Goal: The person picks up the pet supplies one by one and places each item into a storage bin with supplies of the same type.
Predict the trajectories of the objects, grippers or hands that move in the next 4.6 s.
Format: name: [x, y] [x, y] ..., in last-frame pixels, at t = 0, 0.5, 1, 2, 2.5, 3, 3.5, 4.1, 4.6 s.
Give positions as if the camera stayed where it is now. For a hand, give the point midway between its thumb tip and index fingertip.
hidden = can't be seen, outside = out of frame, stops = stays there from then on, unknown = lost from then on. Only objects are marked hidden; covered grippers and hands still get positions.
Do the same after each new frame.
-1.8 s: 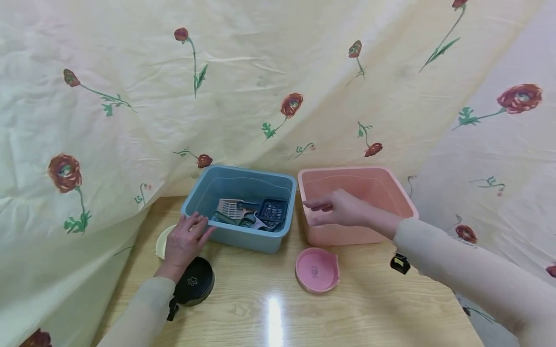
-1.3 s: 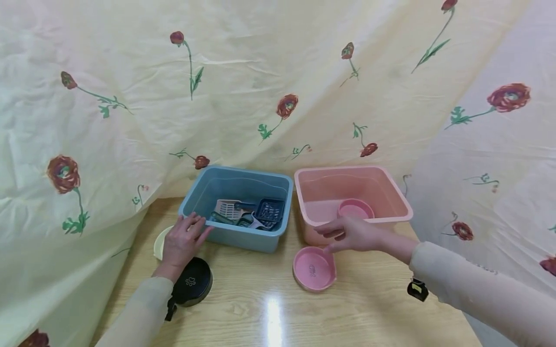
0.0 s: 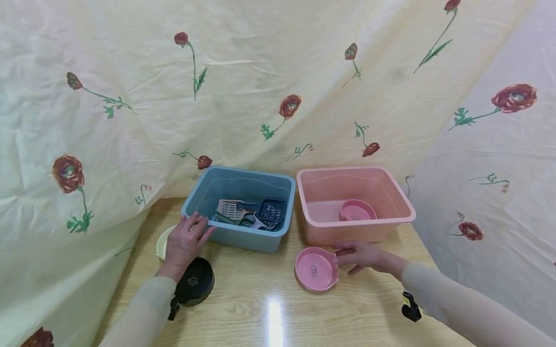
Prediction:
pink pet bowl: [315, 270] [316, 270] [309, 272] [300, 280] [297, 281] [299, 283] [299, 286] [302, 289] [314, 277]
right hand: [343, 255] [336, 255] [328, 257] [313, 262] [310, 261] [308, 262] [309, 265] [309, 266] [321, 252]

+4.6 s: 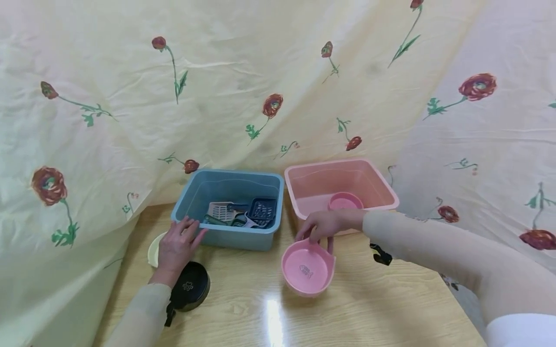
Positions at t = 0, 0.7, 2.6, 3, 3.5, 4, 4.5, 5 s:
pink pet bowl: [307, 269] [318, 210] [315, 210] stops
left hand: [212, 226] [211, 228] [210, 226] [211, 226] [211, 227] [212, 226] [211, 225] [196, 220]
right hand: [312, 245] [324, 188] [317, 199] [316, 181] [321, 185] [342, 183] [371, 197] [381, 208]

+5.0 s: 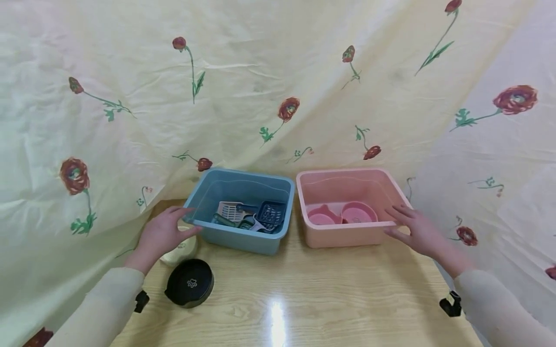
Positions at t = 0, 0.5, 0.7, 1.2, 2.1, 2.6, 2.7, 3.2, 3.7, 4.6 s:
left hand: [205, 219] [187, 236] [184, 245] [181, 262] [185, 273] stops
right hand: [395, 221] [395, 215] [392, 214] [393, 213] [400, 216] [406, 216] [405, 215] [404, 223] stops

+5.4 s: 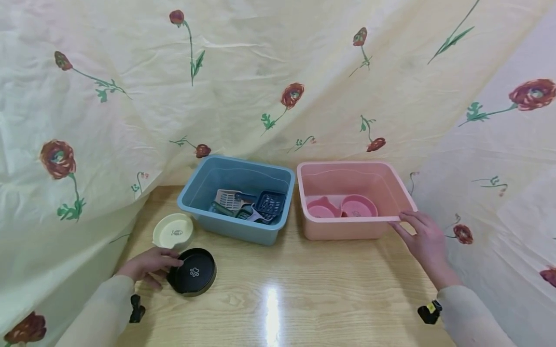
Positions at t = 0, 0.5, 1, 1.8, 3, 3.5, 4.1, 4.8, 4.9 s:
black pet bowl with paw print: [193, 272] [193, 272] [193, 272] [195, 272] [199, 273] [207, 269] [202, 257] [216, 216] [225, 210]
left hand: [188, 259] [188, 259] [188, 260] [188, 261] [194, 260] [202, 256] [200, 240] [214, 195] [225, 189]

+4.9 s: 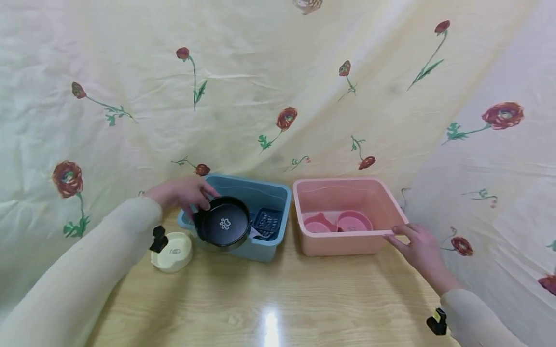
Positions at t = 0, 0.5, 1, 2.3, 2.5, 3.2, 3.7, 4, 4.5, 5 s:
black pet bowl with paw print: [224, 224] [274, 203] [309, 195] [323, 216] [321, 219] stops
left hand: [223, 204] [274, 184] [309, 178] [331, 198] [331, 201] [330, 206] [333, 198] [323, 189] [272, 184] [222, 202]

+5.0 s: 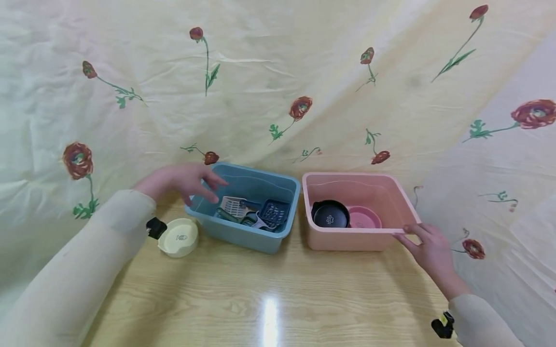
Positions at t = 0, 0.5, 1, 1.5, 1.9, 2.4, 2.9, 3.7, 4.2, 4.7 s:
cream pet bowl: [178, 238] [178, 238] [178, 238] [178, 238] [179, 236] [179, 235] [180, 235] [188, 244] [187, 248] [178, 245]
left hand: [231, 193] [191, 212] [176, 226] [173, 227] [176, 228] [177, 229] [176, 231] [184, 237] [184, 241] [178, 233]

